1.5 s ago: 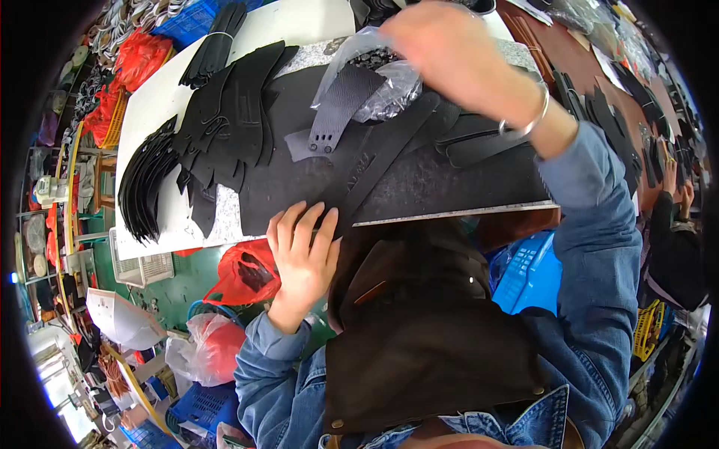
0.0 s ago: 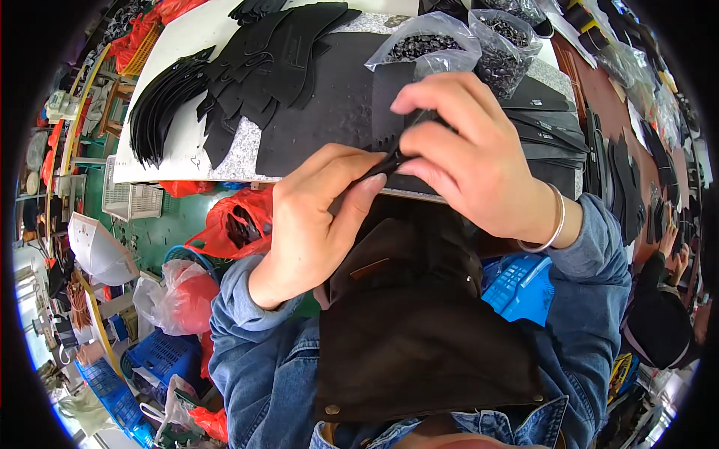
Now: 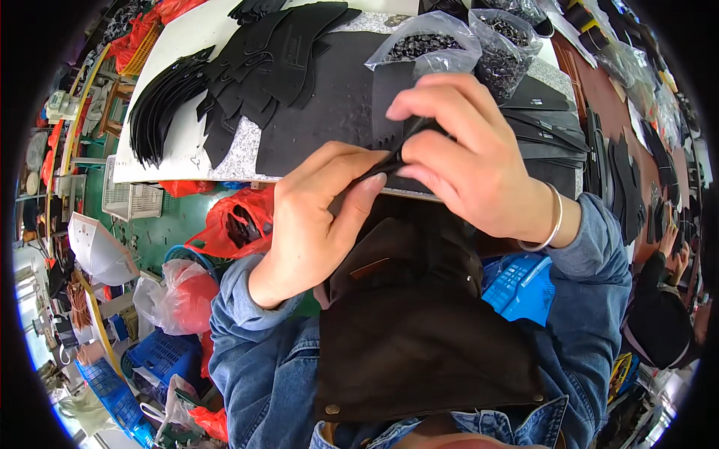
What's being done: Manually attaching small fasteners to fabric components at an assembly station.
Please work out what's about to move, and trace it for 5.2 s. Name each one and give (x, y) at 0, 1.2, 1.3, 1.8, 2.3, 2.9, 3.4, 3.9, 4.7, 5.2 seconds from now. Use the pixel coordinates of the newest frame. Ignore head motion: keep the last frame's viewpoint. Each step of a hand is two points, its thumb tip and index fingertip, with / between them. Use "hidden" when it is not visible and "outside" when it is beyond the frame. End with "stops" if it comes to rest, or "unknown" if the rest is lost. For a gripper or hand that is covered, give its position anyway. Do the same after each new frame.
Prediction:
black leather sandal upper: (384, 159) (383, 148) (370, 160) (358, 197) (348, 200) (377, 156) (366, 164) (375, 171) (374, 162) (382, 179)
black leather strap: (382, 166) (420, 154) (393, 166) (362, 202) (348, 204) (391, 210) (380, 221) (383, 226) hidden hidden
left hand: (373, 180)/(379, 159) (360, 198)/(368, 164) (361, 193)/(359, 164) (364, 199)/(349, 184) (359, 200)/(342, 185) (362, 163)/(353, 134) (355, 166)/(346, 155) (367, 174)/(355, 163) (369, 165)/(355, 160) (383, 188)/(367, 180)
right hand: (410, 172)/(419, 153) (406, 54)/(409, 48) (375, 106)/(381, 101) (361, 196)/(367, 174) (357, 224)/(379, 187) (435, 115)/(423, 100) (502, 36)/(498, 28) (495, 34)/(489, 24) (483, 37)/(484, 35) (425, 165)/(441, 149)

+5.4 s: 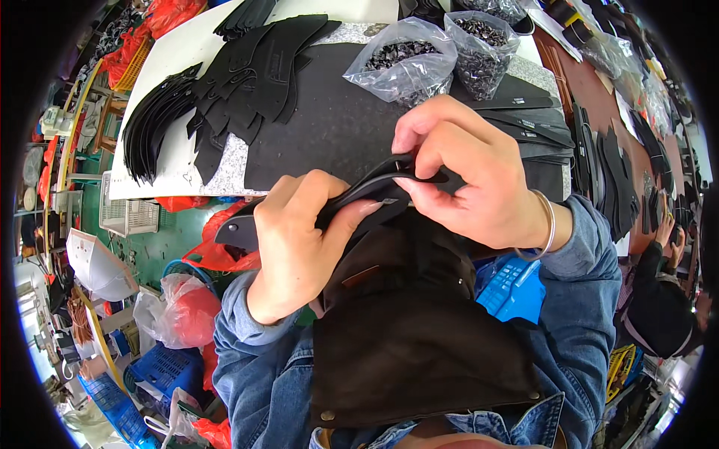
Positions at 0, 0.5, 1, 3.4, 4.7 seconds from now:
black leather sandal upper: (365, 189) (345, 199) (345, 196) (342, 184) hidden
black leather sandal upper: (275, 67) (275, 67) (275, 67) (275, 67) (307, 86)
left hand: (364, 204)/(343, 196) (351, 189)/(336, 180) (351, 192)/(335, 181) (340, 189)/(321, 177) (268, 132)/(232, 122)
right hand: (406, 178)/(428, 172) (403, 57)/(399, 49) (402, 47)/(393, 39) (343, 209)/(350, 167) (523, 107)/(522, 98)

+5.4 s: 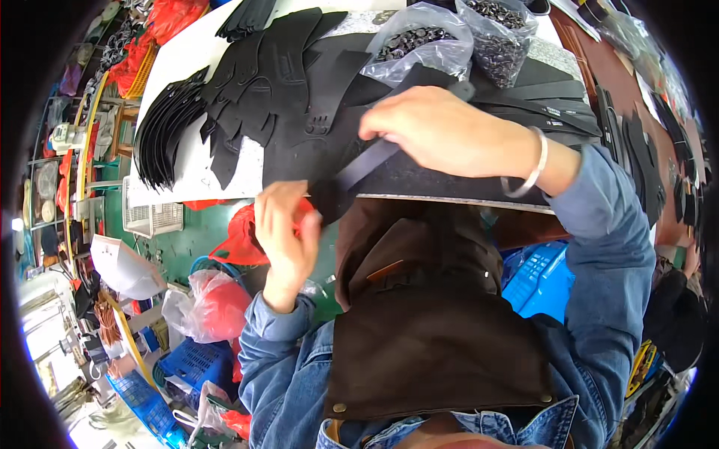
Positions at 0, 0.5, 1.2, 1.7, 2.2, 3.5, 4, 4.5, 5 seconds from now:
black leather sandal upper: (326, 152) (363, 141) (335, 182) (327, 206) (346, 176) (324, 238) (300, 231) (366, 177) (360, 182)
black leather strap: (376, 155) (402, 161) (344, 187) (336, 212) (395, 177) (342, 233) (315, 224) (399, 224) (395, 227)
left hand: (319, 203)/(309, 188) (328, 220)/(339, 201) (325, 192)/(328, 172) (347, 224)/(356, 170) (333, 209)/(331, 170) (347, 224)/(323, 219) (321, 218)/(287, 211) (345, 192)/(332, 182) (350, 181)/(328, 195)
right hand: (401, 135)/(380, 129) (491, 19)/(489, 12) (383, 188)/(378, 184) (365, 209)/(367, 195) (394, 51)/(397, 44) (335, 217)/(341, 198) (350, 233)/(342, 195) (434, 113)/(429, 93) (483, 24)/(489, 25)

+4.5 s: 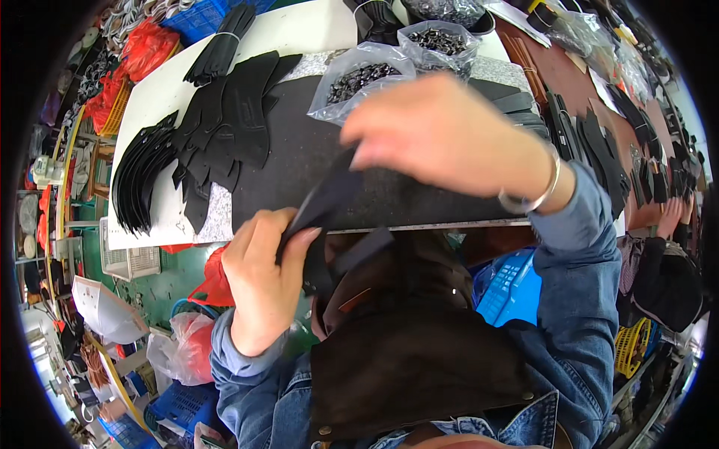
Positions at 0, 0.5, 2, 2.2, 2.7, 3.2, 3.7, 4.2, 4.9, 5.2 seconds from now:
black leather sandal upper: (320, 213) (321, 218) (319, 244) (321, 245) (327, 248) (328, 243) (352, 242) (342, 241) (89, 165) hidden
black leather strap: (359, 253) (358, 255) (336, 279) (338, 279) (342, 277) (346, 273) (352, 282) (359, 292) hidden hidden
left hand: (309, 227)/(296, 218) (314, 216)/(295, 230) (323, 231)/(312, 221) (327, 235)/(313, 222) (338, 240)/(325, 228) (342, 236)/(327, 223) (358, 248)/(328, 241) (349, 243)/(330, 233) (128, 122)/(117, 122) (222, 129)/(203, 130)
right hand: (382, 148)/(377, 130) (430, 54)/(436, 54) (368, 82)/(364, 77) (369, 80)/(361, 75) (368, 73)/(359, 65) (364, 82)/(346, 77) (338, 224)/(346, 221) (349, 269)/(358, 236) (387, 187)/(356, 110) (448, 142)/(430, 82)

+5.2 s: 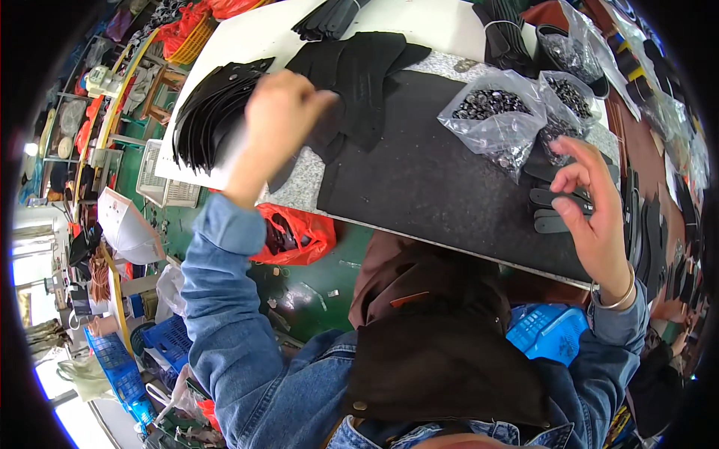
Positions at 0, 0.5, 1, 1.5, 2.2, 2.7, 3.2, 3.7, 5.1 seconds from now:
black leather sandal upper: (364, 88) (412, 146) (469, 198) (438, 201) (457, 196) (451, 208) (447, 228) (445, 226) (434, 260)
black leather strap: hidden (563, 175) (599, 176) (451, 227) (475, 195) (460, 218) (439, 231) (471, 225) (424, 258)
left hand: (323, 96)/(302, 91) (356, 184)/(332, 169) (411, 226)/(411, 209) (392, 240)/(401, 229) (394, 245)/(414, 230) (412, 230)/(415, 212) (428, 242)/(436, 218) (420, 246)/(428, 228) (418, 253)/(417, 249)
right hand: (558, 202)/(564, 143) (595, 177)/(594, 164) (618, 177)/(625, 175) (502, 218)/(503, 210) (568, 84)/(568, 80) (522, 174)/(507, 153) (462, 237)/(469, 222) (472, 152)/(476, 135) (427, 280)/(441, 246)

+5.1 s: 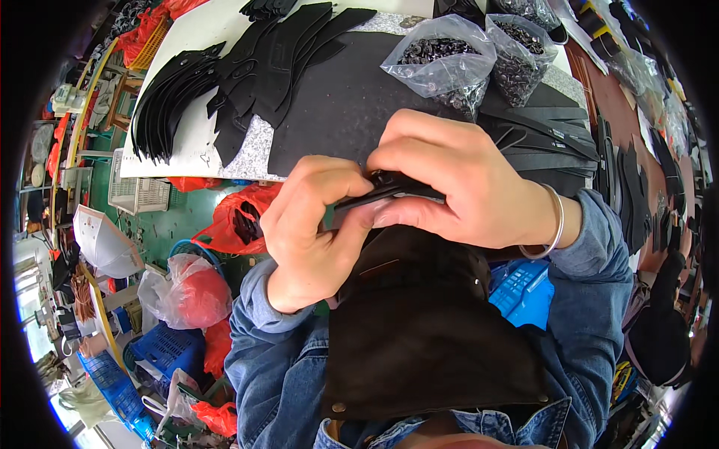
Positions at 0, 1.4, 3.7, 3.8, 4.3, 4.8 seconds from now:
black leather sandal upper: (382, 191) (387, 170) (379, 198) stops
black leather strap: (376, 199) (408, 217) (385, 231) (386, 231) (389, 228) (393, 225)
left hand: (369, 195)/(362, 183) (377, 174)/(362, 167) (384, 194)/(379, 179) (386, 195)/(381, 179) unknown
right hand: (377, 215)/(388, 176) (517, 28)/(522, 24) (420, 57)/(422, 51) (417, 59)/(419, 52) (424, 56)/(424, 49) (428, 51)/(433, 49)

